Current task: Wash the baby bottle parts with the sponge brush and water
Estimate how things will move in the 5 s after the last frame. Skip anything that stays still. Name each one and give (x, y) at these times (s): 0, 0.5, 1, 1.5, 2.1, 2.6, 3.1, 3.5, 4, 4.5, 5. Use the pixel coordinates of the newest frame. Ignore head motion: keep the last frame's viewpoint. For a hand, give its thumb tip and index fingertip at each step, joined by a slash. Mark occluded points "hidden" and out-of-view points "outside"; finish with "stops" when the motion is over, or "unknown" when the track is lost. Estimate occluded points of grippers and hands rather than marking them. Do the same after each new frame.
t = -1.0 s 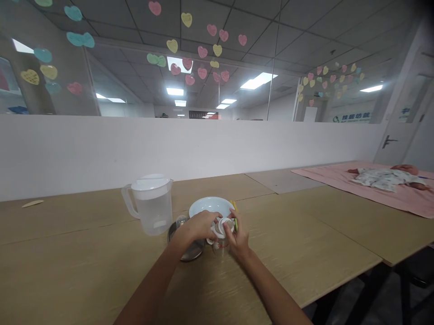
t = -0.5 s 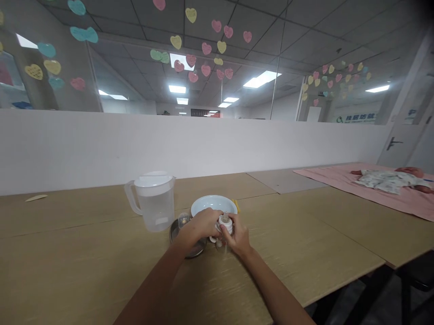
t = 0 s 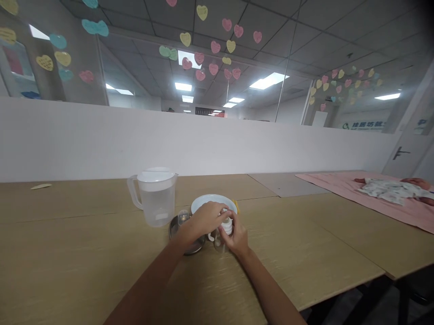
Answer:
clear bottle cap: (184, 218) (184, 218) (184, 218) (184, 218) hidden hidden (225, 213) (227, 216) stops
left hand: (229, 212)/(229, 216) (228, 218)/(235, 208) (224, 222)/(237, 202) (229, 222)/(235, 205) (224, 218)/(231, 202) (190, 219)/(197, 207) (226, 217)/(227, 208) (227, 220)/(230, 213) stops

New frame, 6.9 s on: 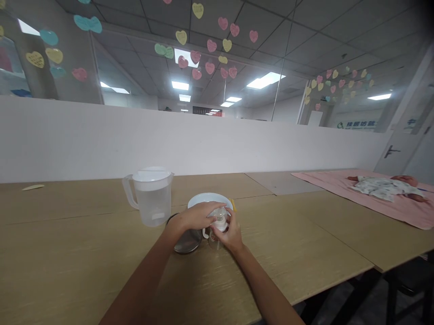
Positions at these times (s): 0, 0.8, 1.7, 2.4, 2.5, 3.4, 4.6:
white bottle collar ring: (221, 224) (221, 224) (219, 223) (219, 222) (219, 222) (221, 225) (214, 192)
clear bottle cap: (220, 216) (220, 216) (215, 199) (208, 216) (209, 216) hidden hidden
silicone bottle nipple: hidden hidden (218, 217) (219, 215) (219, 215) hidden (210, 188)
left hand: (215, 219)/(227, 208) (217, 224)/(227, 211) (216, 204)/(217, 188) (203, 219)/(215, 212) (202, 215)/(214, 208) (226, 220)/(220, 214) (206, 183)/(214, 176)
right hand: (212, 226)/(224, 210) (214, 226)/(224, 209) (213, 226)/(224, 208) (213, 225)/(221, 211) (213, 225)/(221, 211) (214, 226)/(222, 211) (213, 225)/(217, 216)

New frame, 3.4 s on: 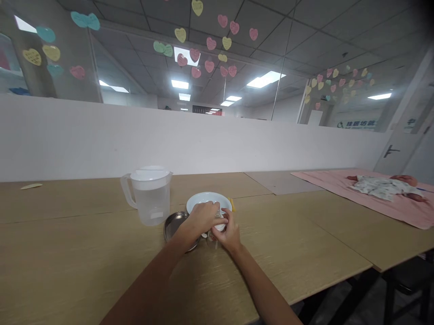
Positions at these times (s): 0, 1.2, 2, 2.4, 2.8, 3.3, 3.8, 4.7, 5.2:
white bottle collar ring: (220, 225) (213, 191) (217, 193) (209, 183) (207, 184) (208, 188) (227, 216) (231, 222) (237, 207)
silicone bottle nipple: hidden (209, 188) (213, 189) (205, 181) (203, 182) (204, 186) (225, 212) (227, 218) (212, 191)
weighted bottle straw: hidden (217, 207) (218, 206) (220, 193) (214, 205) hidden hidden hidden hidden
left hand: (224, 219)/(218, 213) (204, 183)/(212, 176) (209, 186)/(216, 180) (200, 179)/(204, 174) (198, 180)/(202, 175) (200, 182)/(205, 180) (223, 206)/(233, 205) (229, 212)/(230, 221) (212, 194)/(215, 190)
right hand: (213, 226)/(221, 210) (212, 224)/(215, 216) (217, 222)/(217, 204) (226, 215)/(225, 201) (222, 213)/(217, 207) (222, 213)/(216, 212) (220, 218)/(225, 205) (223, 222)/(234, 212) (230, 210)/(241, 199)

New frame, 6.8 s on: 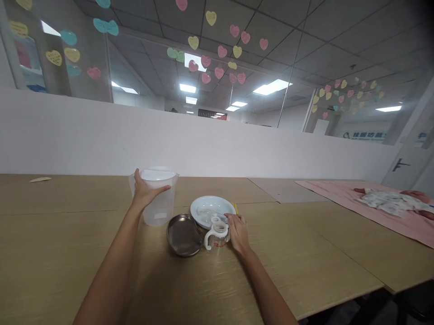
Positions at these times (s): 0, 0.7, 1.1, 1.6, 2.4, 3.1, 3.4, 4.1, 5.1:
translucent plastic pitcher: (157, 196) (173, 190) (176, 189) (190, 191) (186, 190) (158, 193) (155, 195) stops
left hand: (168, 186)/(135, 169) (192, 197)/(183, 169) (194, 196)/(184, 165) (208, 213)/(215, 176) (202, 211)/(211, 175) (167, 178)/(137, 164) (168, 180)/(136, 168) (165, 173)/(139, 155) (201, 217)/(205, 208)
right hand: (231, 217)/(223, 216) (230, 218)/(223, 219) (231, 218)/(223, 219) (231, 218)/(224, 221) (230, 218)/(224, 222) (230, 217)/(223, 223) (229, 217)/(224, 221) (239, 222)/(243, 216) (233, 225)/(234, 226)

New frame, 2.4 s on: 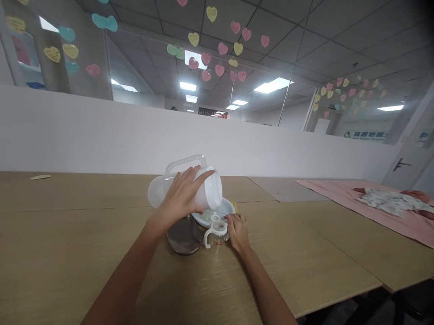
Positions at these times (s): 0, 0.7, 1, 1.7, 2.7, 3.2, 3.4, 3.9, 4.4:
translucent plastic pitcher: (186, 189) (157, 191) (155, 193) stops
yellow sponge brush with green handle: (236, 208) (236, 208) (236, 208) (236, 208) (238, 214) (238, 214) (241, 210) (244, 192) (235, 192)
left hand: (201, 210)/(210, 173) (167, 176)/(136, 163) (168, 179)/(136, 166) (165, 171)/(138, 153) (201, 216)/(204, 207) (202, 214)/(207, 205) (204, 203)/(208, 201) (215, 190)/(212, 189) (215, 190)/(216, 191)
right hand: (230, 217)/(224, 221) (229, 216)/(223, 222) (229, 216)/(224, 220) (239, 221)/(243, 215) (232, 224)/(234, 225) (233, 224)/(233, 229) (237, 219)/(237, 224) (244, 215)/(244, 207) (241, 214)/(242, 208)

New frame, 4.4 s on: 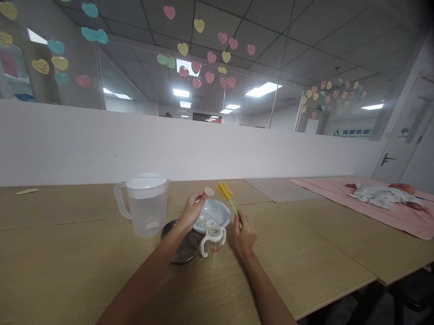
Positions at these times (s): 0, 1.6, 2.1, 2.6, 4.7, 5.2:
weighted bottle straw: (205, 202) (182, 206) (175, 226) (169, 244) hidden hidden
yellow sponge brush with green handle: (228, 196) (219, 203) stops
left hand: (209, 195)/(210, 196) (190, 195)/(191, 194) unknown
right hand: (237, 217)/(237, 211) (235, 220)/(233, 221) stops

